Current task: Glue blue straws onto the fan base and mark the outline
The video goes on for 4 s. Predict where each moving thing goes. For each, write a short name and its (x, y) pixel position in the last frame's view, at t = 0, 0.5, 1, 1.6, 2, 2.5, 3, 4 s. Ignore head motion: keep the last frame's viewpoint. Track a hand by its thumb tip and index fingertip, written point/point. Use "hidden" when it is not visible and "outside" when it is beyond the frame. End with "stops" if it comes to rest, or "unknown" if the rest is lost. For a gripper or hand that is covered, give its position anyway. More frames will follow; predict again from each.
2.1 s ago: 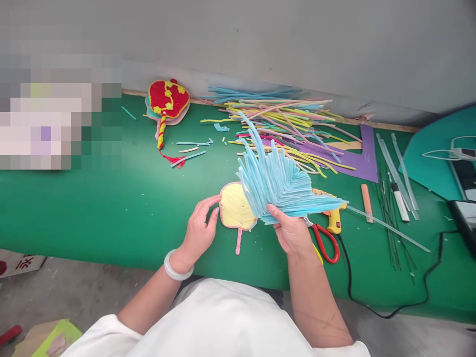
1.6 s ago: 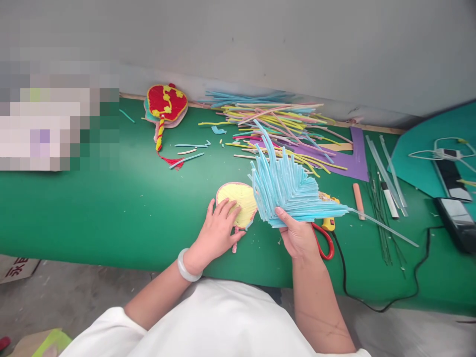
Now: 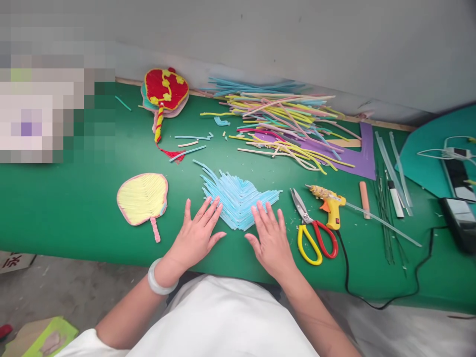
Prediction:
short blue pipe cleaner: (187, 153) (187, 153) (187, 153) (187, 153) (187, 153) (193, 151) (194, 141) (229, 232)
left hand: (223, 231)/(227, 205) (225, 232)/(224, 203) (231, 243)/(235, 216) (239, 241)/(240, 213) (191, 163)/(189, 166) (191, 148)/(189, 150) (190, 146)/(191, 149) (231, 243)/(228, 245)
right hand: (247, 233)/(252, 207) (238, 237)/(248, 208) (243, 241)/(250, 214) (241, 237)/(246, 211) (263, 230)/(262, 214) (270, 227)/(267, 213) (275, 229)/(271, 217) (251, 247)/(246, 244)

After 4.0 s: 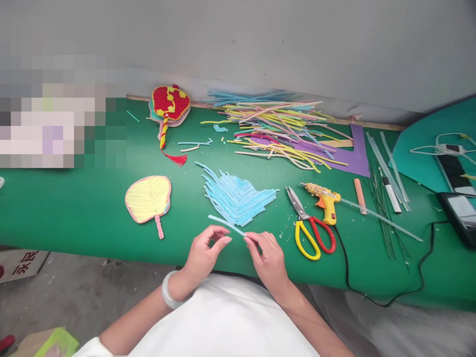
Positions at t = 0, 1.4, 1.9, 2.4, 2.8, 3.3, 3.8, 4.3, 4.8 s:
short blue pipe cleaner: (227, 224) (216, 212) (213, 209) (215, 211) (215, 212) (211, 213) stops
yellow hot glue gun: (326, 198) (326, 198) (326, 198) (347, 190) (344, 213) (261, 232) (235, 233) (234, 234) (238, 238)
left hand: (229, 235)/(226, 239) (220, 208)/(212, 212) (220, 207)/(213, 212) (220, 209)/(211, 211) (216, 205)/(211, 213) (214, 209)/(207, 212) stops
right hand: (249, 239)/(243, 238) (270, 232)/(265, 230) (347, 214)/(346, 214) (335, 202)/(342, 195) (322, 216)/(322, 213) (250, 238)/(251, 241) (233, 240)/(237, 242) (233, 239)/(237, 243) (238, 243)/(242, 247)

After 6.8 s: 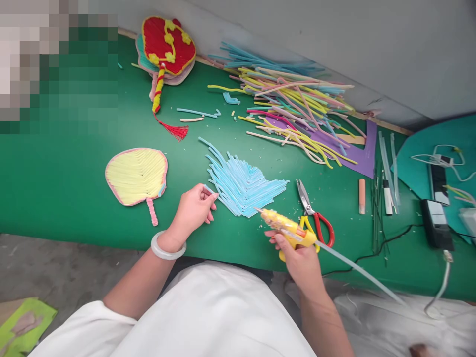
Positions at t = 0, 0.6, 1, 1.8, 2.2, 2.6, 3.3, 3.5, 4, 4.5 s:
yellow hot glue gun: (289, 230) (323, 205) (345, 190) stops
left hand: (219, 194)/(212, 199) (221, 196)/(213, 200) (223, 196)/(214, 200) (225, 194)/(213, 200) (222, 194)/(213, 199) (222, 193)/(214, 198) (220, 193)/(213, 197) (220, 193)/(213, 197) (222, 192)/(212, 189) (232, 228)/(235, 200)

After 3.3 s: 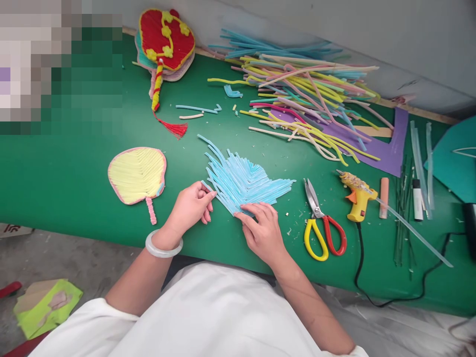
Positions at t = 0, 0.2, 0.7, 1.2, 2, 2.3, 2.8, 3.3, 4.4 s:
left hand: (218, 193)/(211, 198) (218, 193)/(211, 198) (219, 192)/(210, 189) (229, 229)/(233, 201) (231, 229)/(232, 198) (228, 223)/(230, 196) (227, 222)/(229, 195) (231, 228)/(236, 204) (244, 227)/(250, 199)
right hand: (246, 220)/(234, 215) (246, 221)/(234, 215) (247, 220)/(237, 213) (247, 219)/(238, 210) (245, 220)/(235, 213) (246, 219)/(238, 211) (252, 219)/(245, 210) (297, 215)/(292, 208) (254, 218)/(248, 199)

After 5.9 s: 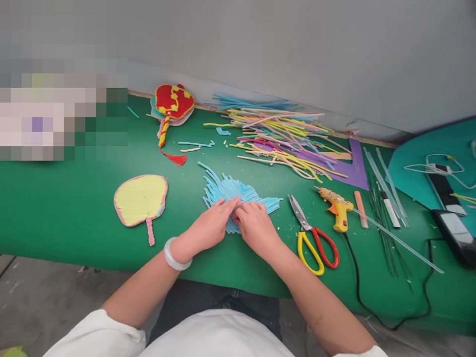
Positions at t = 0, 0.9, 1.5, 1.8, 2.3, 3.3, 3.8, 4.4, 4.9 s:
red and yellow scissors: (310, 233) (310, 233) (310, 233) (310, 233) (310, 233) (308, 231) (315, 218) (283, 280) (318, 252)
left hand: (225, 218)/(243, 198) (224, 218)/(243, 200) (225, 219)/(243, 201) (227, 216)/(243, 199) (231, 211)/(231, 213) (236, 212)/(229, 220) (233, 210)/(222, 222) (230, 207)/(219, 221) (231, 206)/(220, 220)
right hand: (238, 216)/(235, 220) (246, 216)/(243, 220) (257, 207)/(257, 212) (353, 200)/(342, 210) (316, 216)/(312, 224) (308, 245)/(317, 229) (315, 233)/(321, 221) (308, 300)/(289, 273) (327, 270)/(322, 249)

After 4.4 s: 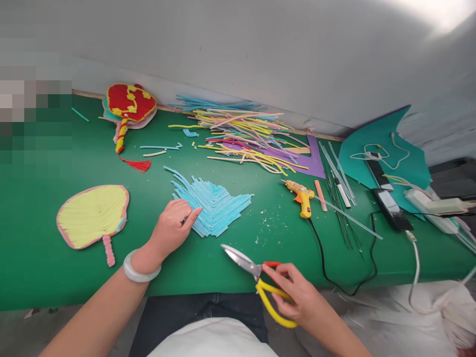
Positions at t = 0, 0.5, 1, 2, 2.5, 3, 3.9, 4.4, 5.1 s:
red and yellow scissors: (260, 274) (289, 241) (300, 221) stops
left hand: (199, 210)/(188, 226) (200, 209)/(189, 225) (197, 208)/(189, 221) (191, 211)/(202, 201) (199, 216)/(208, 205) (201, 215)/(208, 206) (206, 222)/(209, 196) stops
right hand: (282, 288)/(263, 266) (298, 255)/(292, 237) (304, 232)/(303, 219) (227, 209)/(219, 199) (216, 218)/(212, 201) (218, 217)/(216, 195) (227, 215)/(223, 208) (216, 207)/(218, 209) (248, 184)/(249, 187)

